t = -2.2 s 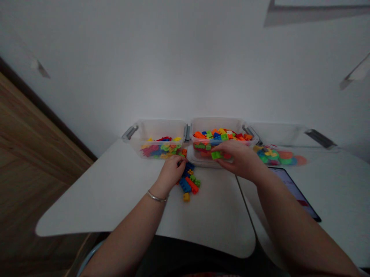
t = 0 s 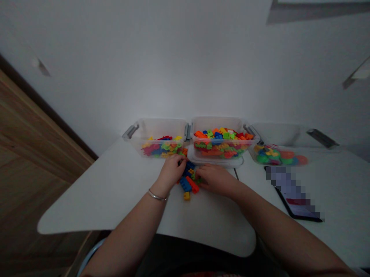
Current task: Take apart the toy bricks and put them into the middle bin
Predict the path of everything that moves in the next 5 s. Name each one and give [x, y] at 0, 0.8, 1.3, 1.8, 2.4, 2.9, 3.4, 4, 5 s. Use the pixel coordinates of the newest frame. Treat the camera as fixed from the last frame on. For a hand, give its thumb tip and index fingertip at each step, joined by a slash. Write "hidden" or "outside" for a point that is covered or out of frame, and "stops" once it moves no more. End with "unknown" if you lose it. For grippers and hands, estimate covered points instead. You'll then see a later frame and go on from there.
lime green brick: [198, 180] [232, 138] hidden hidden hidden hidden hidden hidden hidden
lime green brick: [194, 176] [194, 176] [194, 176] [194, 176] [194, 176] [194, 180] [198, 183] [232, 137] hidden
right hand: [199, 184]/[198, 181] [230, 143]/[234, 139] [234, 139]/[230, 134] [226, 148]/[220, 139] [199, 179]/[188, 171] [200, 180]/[192, 177] [199, 184]/[196, 183] [228, 140]/[234, 137] [220, 149]/[218, 137]

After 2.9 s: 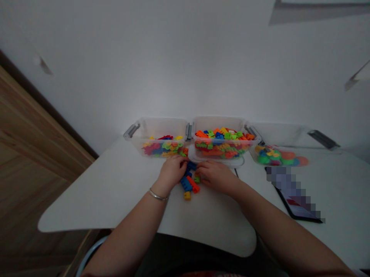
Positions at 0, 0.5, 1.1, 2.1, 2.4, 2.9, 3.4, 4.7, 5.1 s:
lime green brick: [197, 179] [200, 182] [236, 137] hidden hidden hidden hidden hidden hidden
small yellow brick: [192, 171] [192, 171] [192, 171] [192, 171] [192, 171] [202, 176] [204, 168] hidden hidden
right hand: [202, 179]/[195, 176] [201, 183]/[199, 182] [232, 139]/[238, 136] [224, 148]/[222, 137] [225, 149]/[220, 144] [204, 179]/[199, 177] [206, 170]/[200, 168] [206, 165]/[198, 159] [204, 176]/[197, 169]

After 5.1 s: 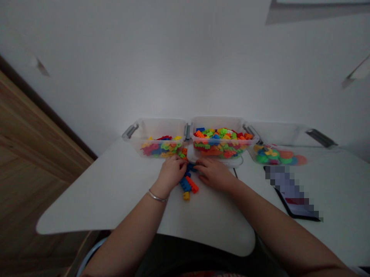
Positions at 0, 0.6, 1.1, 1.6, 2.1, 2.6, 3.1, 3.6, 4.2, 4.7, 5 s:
blue brick: [193, 167] [195, 172] [219, 140] [227, 134] stops
small red brick: hidden hidden hidden hidden hidden [192, 166] [195, 168] [197, 169] [203, 171] [206, 156] [234, 135]
left hand: [185, 164]/[188, 164] [186, 164]/[189, 163] [184, 164]/[186, 163] [182, 165]/[183, 163] [181, 165]/[183, 166] [185, 168]/[194, 159] [187, 171]/[197, 169] [182, 165]/[187, 161] [183, 166]/[187, 159] [183, 165]/[185, 165] [180, 166]/[183, 163]
right hand: [200, 176]/[194, 169] [201, 176]/[198, 176] [220, 148]/[221, 146] [233, 140]/[230, 135] [217, 152]/[212, 144] [204, 171]/[194, 169] [204, 170]/[196, 165] [202, 172]/[195, 168] [203, 171]/[201, 170] [208, 158]/[207, 156] [233, 139]/[235, 132]

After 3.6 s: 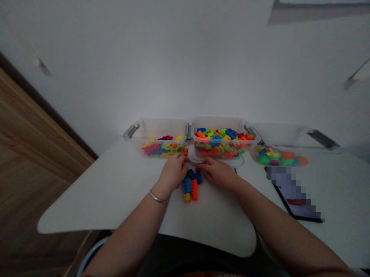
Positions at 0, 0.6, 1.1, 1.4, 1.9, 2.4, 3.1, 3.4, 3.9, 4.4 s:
small red brick: [198, 169] [204, 171] [208, 156] [236, 135] hidden hidden hidden hidden hidden hidden
small orange brick: hidden hidden hidden hidden hidden [182, 166] [189, 159] [192, 163] [206, 163] [239, 140]
left hand: [183, 165]/[189, 161] [184, 166]/[189, 159] [184, 165]/[186, 165] [181, 166]/[185, 163] [182, 166]/[183, 163] [183, 166]/[183, 166] [191, 162]/[191, 151] [199, 166]/[197, 156] [196, 165]/[199, 162] [188, 166]/[191, 161]
right hand: [203, 172]/[196, 168] [205, 171]/[203, 170] [210, 158]/[209, 156] [235, 139]/[237, 132] [229, 143]/[228, 136] [222, 148]/[221, 139] [206, 164]/[199, 159] [201, 169]/[194, 166] [206, 163]/[200, 162] [234, 141]/[231, 138]

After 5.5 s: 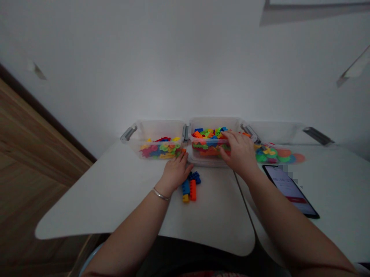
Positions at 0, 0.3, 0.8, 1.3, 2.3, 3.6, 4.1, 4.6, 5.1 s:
small orange-yellow brick: hidden hidden [182, 167] [190, 167] hidden [227, 139] hidden hidden hidden
lime green brick: hidden hidden hidden hidden hidden hidden hidden [184, 162] [197, 166]
left hand: [191, 165]/[187, 154] [186, 164]/[186, 161] [185, 165]/[184, 163] [189, 168]/[194, 165] [187, 167]/[188, 165] [185, 168]/[186, 166] [185, 168]/[186, 165] [186, 165]/[189, 161] [196, 165]/[197, 164]
right hand: [220, 146]/[222, 133] [220, 146]/[222, 133] [220, 149]/[214, 143] [203, 170]/[192, 169] [206, 169]/[204, 171] [227, 143]/[223, 145] [222, 144]/[219, 136] [217, 149]/[213, 139] [198, 170]/[193, 164]

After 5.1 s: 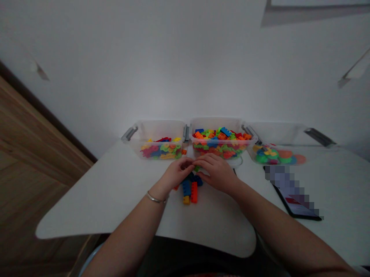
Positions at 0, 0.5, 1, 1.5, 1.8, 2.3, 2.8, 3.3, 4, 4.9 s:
lime green brick: [196, 168] [198, 166] [218, 146] [225, 140] [224, 139] hidden hidden hidden hidden hidden
dark blue brick: [198, 178] [198, 178] [198, 178] [198, 178] [198, 178] [198, 178] [198, 180] [204, 177] [206, 177] [232, 138]
left hand: [195, 166]/[196, 165] [191, 166]/[193, 166] [189, 169]/[192, 167] [189, 169]/[192, 168] [188, 169]/[191, 168] [185, 168]/[188, 165] [183, 165]/[185, 163] [185, 167]/[186, 166] stops
right hand: [197, 171]/[193, 165] [200, 169]/[198, 165] [217, 150]/[216, 145] [224, 144]/[224, 139] [225, 143]/[225, 139] [221, 146]/[221, 132] [198, 185]/[193, 180] [206, 183]/[201, 176] [208, 179]/[201, 174] [231, 143]/[233, 134]

